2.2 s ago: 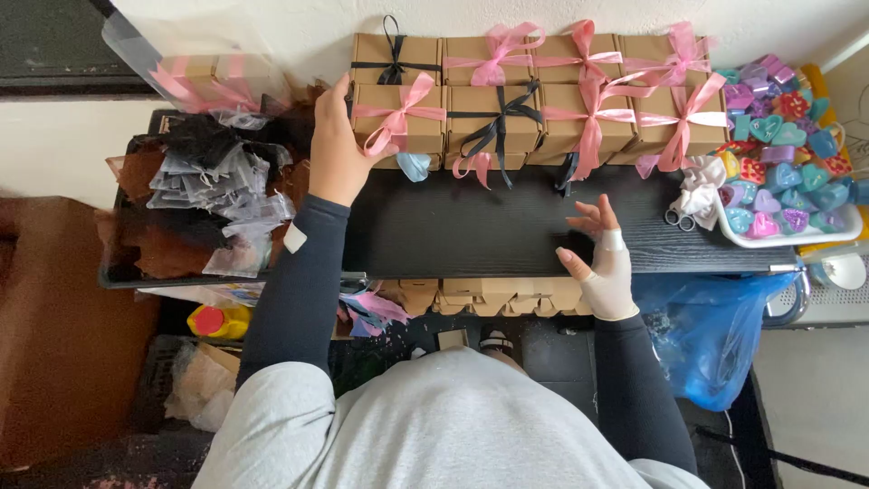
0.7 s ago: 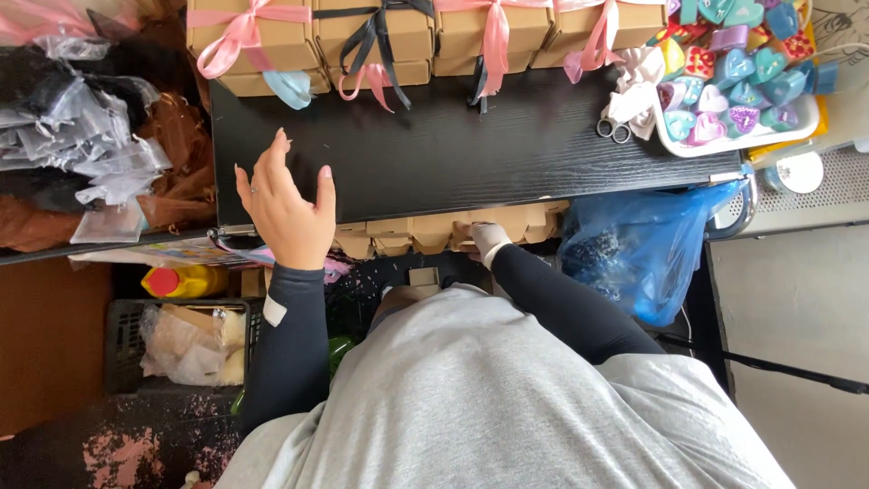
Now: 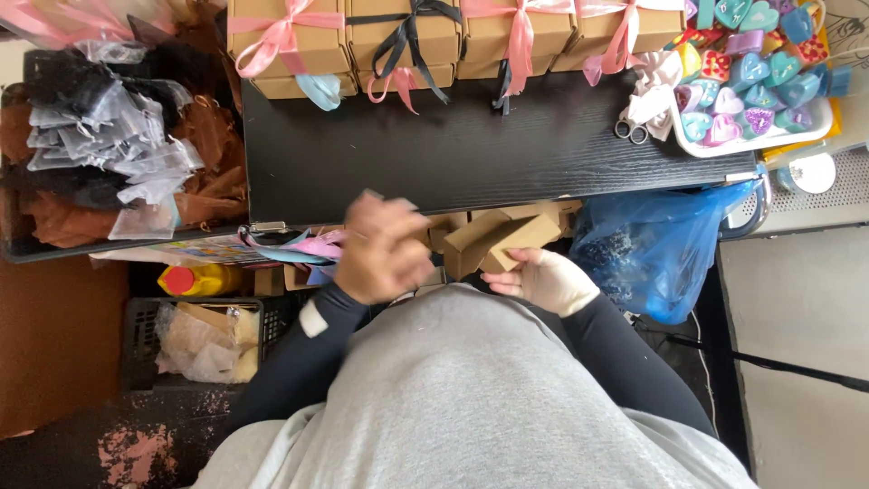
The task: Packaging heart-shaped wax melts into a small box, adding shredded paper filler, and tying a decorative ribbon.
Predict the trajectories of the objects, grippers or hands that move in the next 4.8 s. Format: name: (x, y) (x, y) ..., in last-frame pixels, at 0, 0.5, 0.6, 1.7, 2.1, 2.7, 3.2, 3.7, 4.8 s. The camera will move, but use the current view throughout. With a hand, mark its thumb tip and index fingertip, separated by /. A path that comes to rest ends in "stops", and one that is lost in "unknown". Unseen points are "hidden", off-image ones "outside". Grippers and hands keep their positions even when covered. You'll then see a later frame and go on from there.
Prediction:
open kraft cardboard box: (496, 242) (510, 246) (473, 186) (472, 128) stops
blue plastic bag: (649, 251) (649, 251) (649, 251) (631, 241) (622, 241) (630, 240) (627, 241) (633, 242) (643, 239)
left hand: (430, 262)/(419, 247) (451, 266)/(473, 243) (427, 216)/(448, 194) (530, 303)/(539, 286) (533, 271)/(529, 250) (535, 277)/(536, 241) (533, 268)/(533, 233) (535, 270)/(536, 230) (535, 274)/(543, 225)
right hand: (516, 250)/(501, 251) (575, 292)/(526, 255) (574, 246)/(577, 243) (564, 237)/(545, 233) (564, 258)/(591, 245) (551, 248)/(589, 231) (552, 273)/(556, 261) (569, 256)/(562, 242) (543, 261)/(532, 245)

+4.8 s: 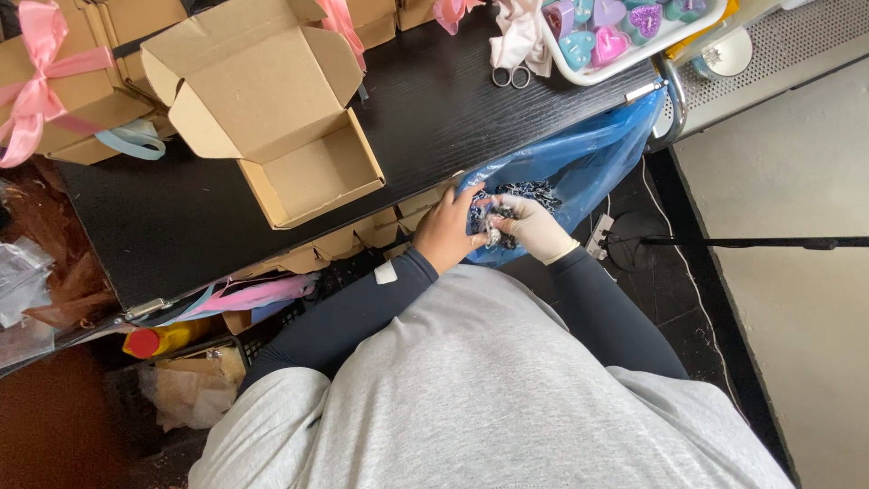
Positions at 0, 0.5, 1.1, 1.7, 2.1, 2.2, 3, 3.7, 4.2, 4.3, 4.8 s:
clump of dark and white shredded paper: (489, 217) (508, 209) (510, 212) (529, 236) (437, 223) (419, 222) (364, 235) (307, 167) (330, 163) (332, 168) (339, 166)
left hand: (485, 237)/(479, 184) (498, 232)/(498, 214) (491, 229)/(495, 212) (483, 239)/(492, 225) (420, 188)/(470, 195) (403, 169)/(457, 166) (364, 218)/(400, 176) (354, 182)/(314, 131) (359, 205)/(321, 188) (351, 207)/(313, 197) (359, 200)/(331, 191)
right hand: (490, 220)/(476, 206) (546, 180)/(520, 191) (531, 206)/(513, 188) (530, 202)/(513, 226) (427, 208)/(415, 182) (408, 249)/(387, 203) (372, 272)/(345, 194) (396, 204)/(399, 153) (368, 225)/(356, 160) (380, 224)/(372, 161) (388, 229)/(374, 171)

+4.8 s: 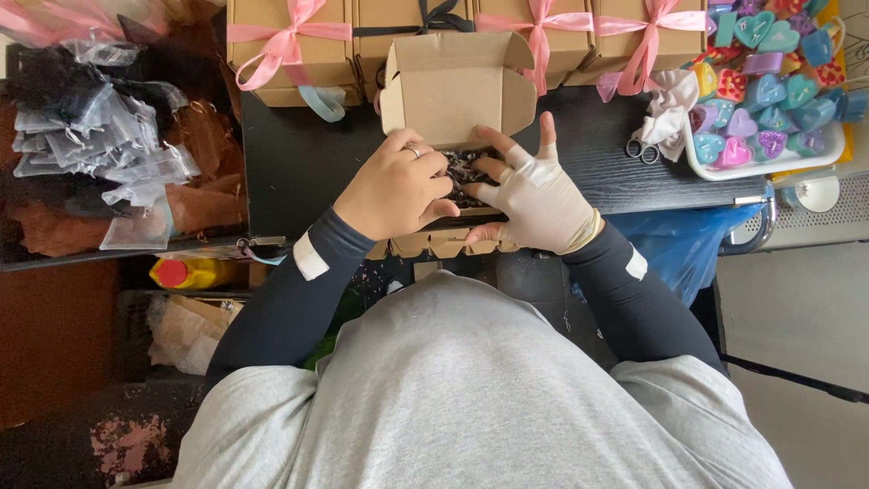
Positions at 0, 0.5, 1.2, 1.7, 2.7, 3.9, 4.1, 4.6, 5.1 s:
clump of dark and white shredded paper: (462, 177) (494, 172) stops
pale pink wiping cloth: (668, 111) (668, 111) (683, 131) (658, 158) (587, 234) (469, 217) (470, 236) (467, 231) (533, 240)
pink heart-shaped wax melt: (735, 152) (735, 152) (735, 152) (737, 151) (497, 243) (459, 245) (439, 228) (434, 254) (505, 254)
left hand: (463, 212)/(435, 195) (442, 218)/(431, 193) (460, 219)/(477, 206) (461, 217)/(467, 188) (471, 258)/(487, 223) (445, 241)/(432, 188) (431, 236)/(436, 195) (422, 267)/(435, 226) (498, 267)/(507, 230)
right hand: (470, 245)/(473, 189) (558, 160)/(569, 163) (656, 159)/(661, 139) (718, 149)/(751, 163) (476, 253)/(508, 220) (469, 259)/(472, 241) (478, 247)/(466, 234) (497, 234)/(487, 192) (529, 269)/(484, 210)

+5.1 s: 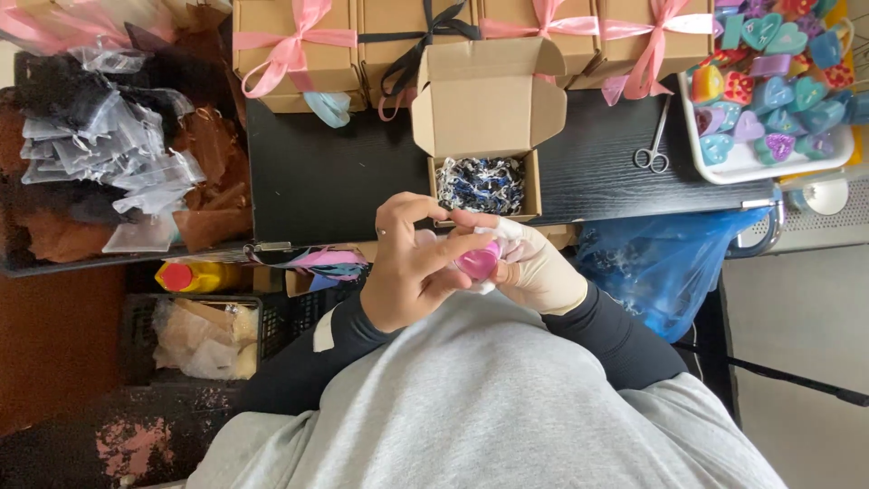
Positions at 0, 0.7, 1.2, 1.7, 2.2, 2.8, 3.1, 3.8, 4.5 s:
pale pink wiping cloth: (502, 244) (573, 214) (597, 195) (625, 173) (657, 147) (537, 188) (526, 215) (506, 249) (508, 240)
pink heart-shaped wax melt: (478, 258) (444, 196) (357, 173) (360, 173) (384, 164) stops
magenta square wax melt: hidden hidden hidden hidden (587, 133) (487, 233) (481, 230) (442, 200) (495, 246)
left hand: (472, 271)/(481, 234) (473, 223)/(451, 174) (378, 186)/(354, 162) (381, 189)/(354, 161) (390, 168)/(384, 144) (476, 237)/(493, 188) (465, 239)/(455, 160) (464, 220)/(439, 170) (509, 280)/(505, 224)
right hand: (503, 273)/(461, 214) (569, 193)/(560, 218) outside outside/(731, 0) (588, 169)/(618, 127) (524, 206)/(523, 165) (504, 240)/(478, 190) (491, 235)/(469, 207) (519, 249)/(467, 204)

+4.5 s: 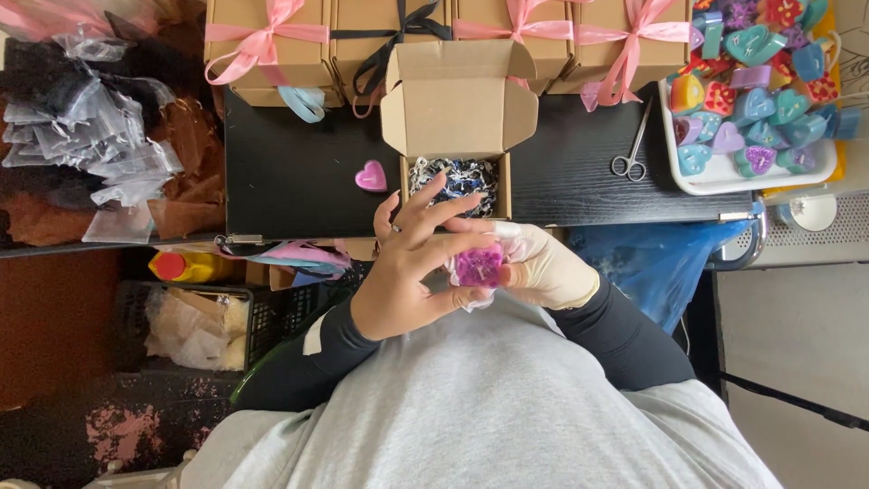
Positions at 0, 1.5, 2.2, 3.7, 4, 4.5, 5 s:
pale pink wiping cloth: (489, 265) (586, 136) stops
magenta square wax melt: (478, 266) (336, 205) (327, 201) stops
black organza pouch: hidden hidden hidden (123, 24) (344, 191) (442, 246) (431, 315)
white organza pouch: hidden hidden hidden (168, 112) (325, 245) (374, 241) hidden
left hand: (490, 303)/(487, 246) (365, 209)/(320, 175) (154, 154)/(150, 165) (132, 106)/(111, 72) (308, 220)/(309, 203) (362, 242)/(364, 210) (397, 278)/(420, 261)
right hand: (500, 273)/(451, 223) (578, 172)/(583, 147) (560, 186)/(551, 160) (566, 175)/(555, 166) (520, 196)/(519, 191) (468, 241)/(478, 233) (449, 293)/(451, 282)

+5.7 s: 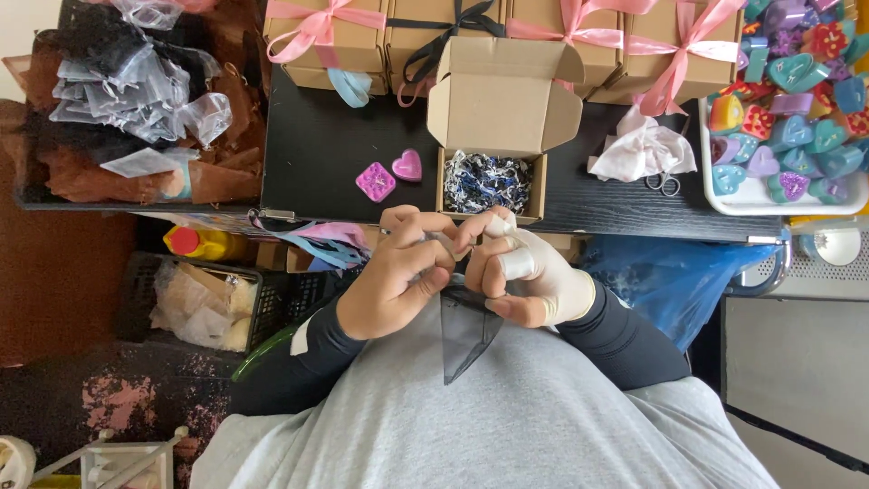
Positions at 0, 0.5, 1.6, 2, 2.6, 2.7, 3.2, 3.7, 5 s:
magenta square wax melt: (376, 181) (376, 181) (405, 201) (448, 235) (442, 241) (440, 237) (449, 268) (424, 251) (493, 185)
black organza pouch: (466, 319) (428, 307) (367, 242) (411, 235) (437, 238) (436, 236) (450, 251) (430, 239) (491, 174)
white organza pouch: hidden hidden hidden (360, 192) hidden hidden hidden hidden (385, 204)
left hand: (455, 275)/(447, 274) (450, 340)/(468, 285) (380, 244)/(354, 220) (428, 242)/(410, 210) (473, 264)/(447, 215) (474, 265)/(444, 213) (447, 235)/(462, 224) (405, 185)/(428, 198) (429, 206)/(429, 203)
right hand: (497, 310)/(510, 298) (464, 301)/(480, 291) (428, 226)/(391, 177) (457, 270)/(439, 216) (458, 292)/(447, 235) (450, 289)/(439, 234) (471, 261)/(481, 242) (472, 288)/(496, 271) (481, 165)/(482, 145)

